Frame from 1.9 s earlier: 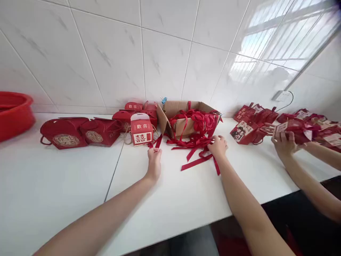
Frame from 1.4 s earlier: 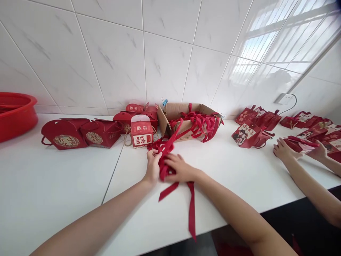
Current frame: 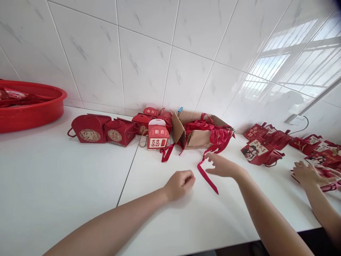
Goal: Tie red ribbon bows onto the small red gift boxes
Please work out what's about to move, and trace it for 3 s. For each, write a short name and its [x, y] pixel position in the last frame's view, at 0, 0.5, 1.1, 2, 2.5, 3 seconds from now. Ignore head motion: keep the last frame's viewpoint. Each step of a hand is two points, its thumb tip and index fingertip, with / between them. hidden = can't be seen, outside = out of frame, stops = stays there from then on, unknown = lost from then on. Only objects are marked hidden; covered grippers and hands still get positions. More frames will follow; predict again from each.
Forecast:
bunch of red ribbons: [209, 130] [209, 130] [214, 130] [215, 132] [211, 131] [217, 126]
left hand: [192, 181]/[190, 185] [198, 208]/[192, 206] [199, 204]/[194, 205] stops
right hand: [207, 167]/[205, 160] [226, 211]/[218, 219] [220, 129]/[217, 130] [222, 128]/[222, 124] [210, 128]/[214, 127] [225, 129]/[220, 122]

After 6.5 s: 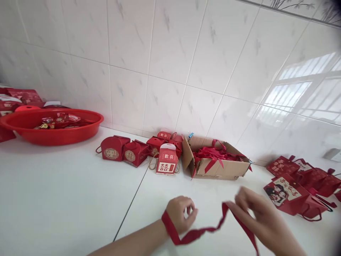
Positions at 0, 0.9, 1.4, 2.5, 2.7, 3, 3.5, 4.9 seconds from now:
red double-happiness gift box with rope handle: [167, 161] [169, 161] [172, 168] [226, 228] stops
red ribbon: hidden [200, 200] [198, 203] outside outside outside outside outside
red gift box with round gold emblem: [135, 153] [135, 153] [135, 153] [135, 153] [135, 153] [143, 158] [149, 150] [186, 173]
red gift box with round gold emblem: [113, 149] [113, 149] [113, 149] [113, 149] [113, 149] [123, 159] [129, 158] [163, 165]
left hand: [196, 220]/[194, 222] [168, 167]/[159, 156] [172, 163]/[170, 157] unknown

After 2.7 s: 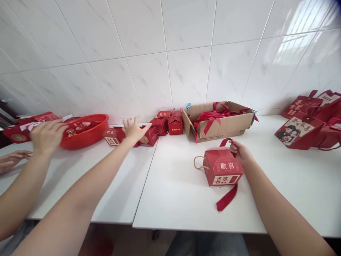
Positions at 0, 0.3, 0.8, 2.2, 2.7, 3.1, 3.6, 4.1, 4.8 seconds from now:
red double-happiness gift box with rope handle: [222, 168] [222, 168] [222, 168] [222, 168] [222, 168] [222, 168] [226, 166] [184, 160] [172, 154]
red ribbon: [228, 197] [227, 197] [226, 197] [228, 199] [228, 198] [227, 198] [227, 194] [225, 167] [194, 133]
red gift box with round gold emblem: [149, 137] [148, 137] [149, 128] [181, 134] stops
red gift box with round gold emblem: [132, 139] [131, 140] [134, 138] [160, 133] stops
red double-happiness gift box with rope handle: [113, 137] [113, 137] [113, 137] [113, 137] [138, 136] [148, 134] [143, 131] stops
left hand: [147, 129]/[144, 125] [144, 130]/[143, 130] [141, 116]/[141, 122] [136, 126]/[122, 117] [143, 132]/[138, 130] [149, 123]/[143, 122] [232, 177]/[227, 143] [195, 152]/[186, 143] [174, 127]/[175, 129]
right hand: [231, 139]/[231, 143] [229, 139]/[231, 143] [229, 139]/[230, 142] [228, 141]/[230, 143] [227, 140]/[229, 143] [228, 139]/[230, 142] [228, 138]/[233, 144] [228, 125]/[232, 135] [204, 139]/[214, 149]

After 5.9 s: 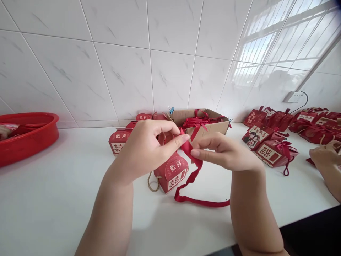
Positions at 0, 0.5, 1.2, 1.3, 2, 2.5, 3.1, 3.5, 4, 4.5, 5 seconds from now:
red ribbon: [194, 171] [199, 183] [189, 179] [190, 180] [186, 179] [184, 179] [189, 182] [190, 182] [191, 182] [191, 181] [185, 191]
right hand: [192, 156]/[204, 165] [194, 171]/[207, 166] [184, 164]/[196, 159] [183, 163]/[195, 159] [172, 156]/[179, 159] [170, 151]/[175, 152] [169, 149]/[180, 154] [168, 154]/[180, 156] [168, 152]/[177, 156] [168, 149]/[178, 154] [181, 166]/[199, 161]

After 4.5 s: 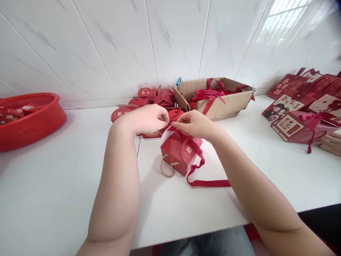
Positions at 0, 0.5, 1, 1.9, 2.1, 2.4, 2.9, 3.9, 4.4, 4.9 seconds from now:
red double-happiness gift box with rope handle: [181, 151] [179, 151] [180, 150] [177, 153] [177, 153] [177, 153] [177, 153] [176, 156] stops
red ribbon: [200, 161] [194, 173] [210, 164] [198, 133] [196, 131] [188, 136] [187, 137] [161, 123] [157, 123] [156, 120]
left hand: [164, 129]/[166, 129] [161, 95]/[161, 96] [139, 62]/[138, 61] [135, 38]/[132, 34] [122, 38]/[115, 22] [120, 53]/[96, 19] [110, 43]/[81, 17] [105, 44]/[82, 35] [109, 41]/[77, 34] [108, 51]/[91, 29]
right hand: [173, 125]/[184, 132] [189, 145]/[211, 139] [192, 163]/[206, 155] [207, 132]/[202, 128] [202, 131]/[199, 129] [208, 141]/[199, 137] [208, 144]/[207, 140] [193, 153]/[194, 151] [189, 152]/[193, 149] [197, 141]/[192, 139]

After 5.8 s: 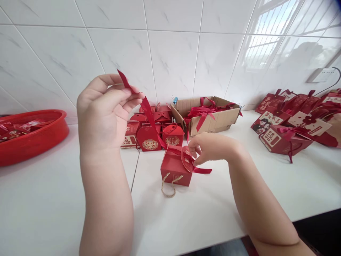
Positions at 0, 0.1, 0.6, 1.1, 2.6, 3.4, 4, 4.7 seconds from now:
red ribbon: [159, 139] [160, 139] [157, 140] [155, 144] [196, 118] [215, 107] [196, 105] [212, 110]
left hand: [134, 92]/[122, 83] [135, 93]/[124, 80] [138, 96]/[118, 76] [137, 99]/[126, 77] [158, 84]/[139, 75] [175, 84]/[180, 72] [185, 69]/[191, 77] [178, 88]/[177, 62]
right hand: [197, 165]/[195, 160] [197, 168]/[198, 158] [203, 156]/[200, 154] [200, 157]/[199, 159] [206, 104]/[206, 84] [222, 98]/[229, 66] [209, 120]/[207, 88] [217, 99]/[227, 67]

